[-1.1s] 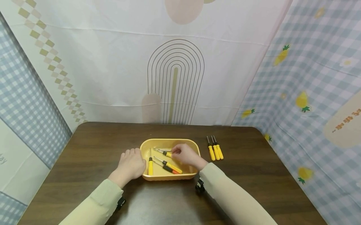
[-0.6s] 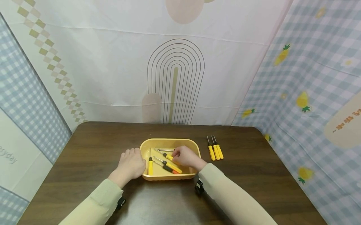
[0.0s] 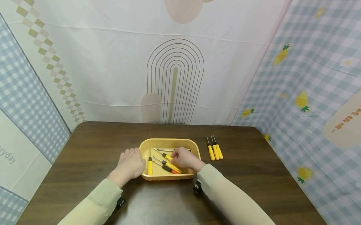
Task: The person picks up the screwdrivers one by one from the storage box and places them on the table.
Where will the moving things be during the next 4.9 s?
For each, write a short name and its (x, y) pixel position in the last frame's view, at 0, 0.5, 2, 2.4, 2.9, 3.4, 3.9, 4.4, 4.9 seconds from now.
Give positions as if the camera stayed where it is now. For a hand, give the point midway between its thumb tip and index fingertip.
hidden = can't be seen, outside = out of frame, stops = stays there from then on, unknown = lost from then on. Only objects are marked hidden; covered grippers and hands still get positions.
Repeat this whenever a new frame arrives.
yellow-handled screwdriver with black collar: (166, 156) (169, 154) (209, 140) (224, 142) (226, 147) (226, 150) (225, 149) stops
right hand: (173, 160) (175, 157) (212, 142) (226, 144) (229, 151) (229, 154) (228, 153) (226, 149) (226, 149)

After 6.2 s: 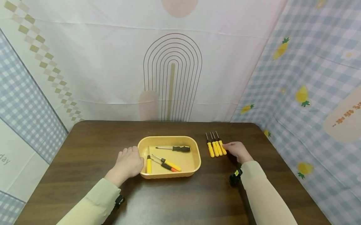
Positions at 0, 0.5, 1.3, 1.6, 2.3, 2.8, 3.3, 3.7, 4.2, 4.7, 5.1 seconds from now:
yellow-handled screwdriver with black collar: (167, 162) (167, 162) (167, 162) (167, 162) (167, 162) (167, 162) (167, 162) (167, 162) (167, 162) (168, 160) (172, 152)
right hand: (225, 146) (225, 142) (200, 133) (192, 136) (175, 147) (169, 158) (169, 163) (170, 163) (171, 165) (172, 163) (176, 155)

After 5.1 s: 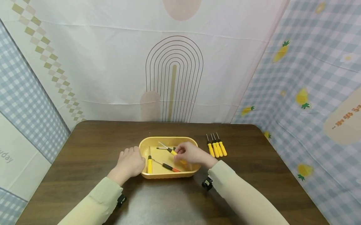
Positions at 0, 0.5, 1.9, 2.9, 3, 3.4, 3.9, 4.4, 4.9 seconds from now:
yellow-handled screwdriver with black collar: (173, 153) (191, 140) (230, 149) (229, 150) (229, 150) (230, 151) (227, 145) stops
right hand: (177, 156) (193, 144) (232, 152) (231, 155) (231, 155) (233, 154) (230, 148) stops

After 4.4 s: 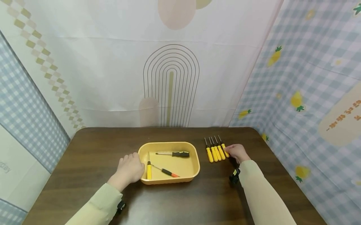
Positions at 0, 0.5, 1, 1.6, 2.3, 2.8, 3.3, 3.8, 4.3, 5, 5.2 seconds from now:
right hand: (226, 149) (226, 150) (226, 150) (227, 149) (218, 136) (202, 138) (191, 140) (182, 144) (174, 151) (167, 164) (167, 166)

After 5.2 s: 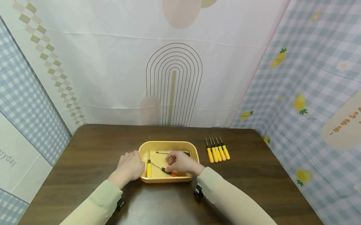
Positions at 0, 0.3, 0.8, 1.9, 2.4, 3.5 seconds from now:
red and black screwdriver: (166, 171) (166, 170) (166, 171) (167, 168) (168, 166) (206, 147)
right hand: (167, 165) (168, 167) (168, 169) (169, 168) (170, 167) (205, 145)

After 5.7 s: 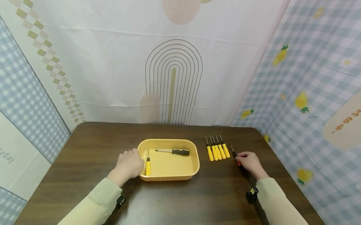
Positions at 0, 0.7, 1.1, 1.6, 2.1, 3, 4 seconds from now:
red and black screwdriver: (236, 157) (230, 149) stops
right hand: (237, 157) (232, 149) (232, 149) (231, 147) (232, 148) (231, 138) (187, 136)

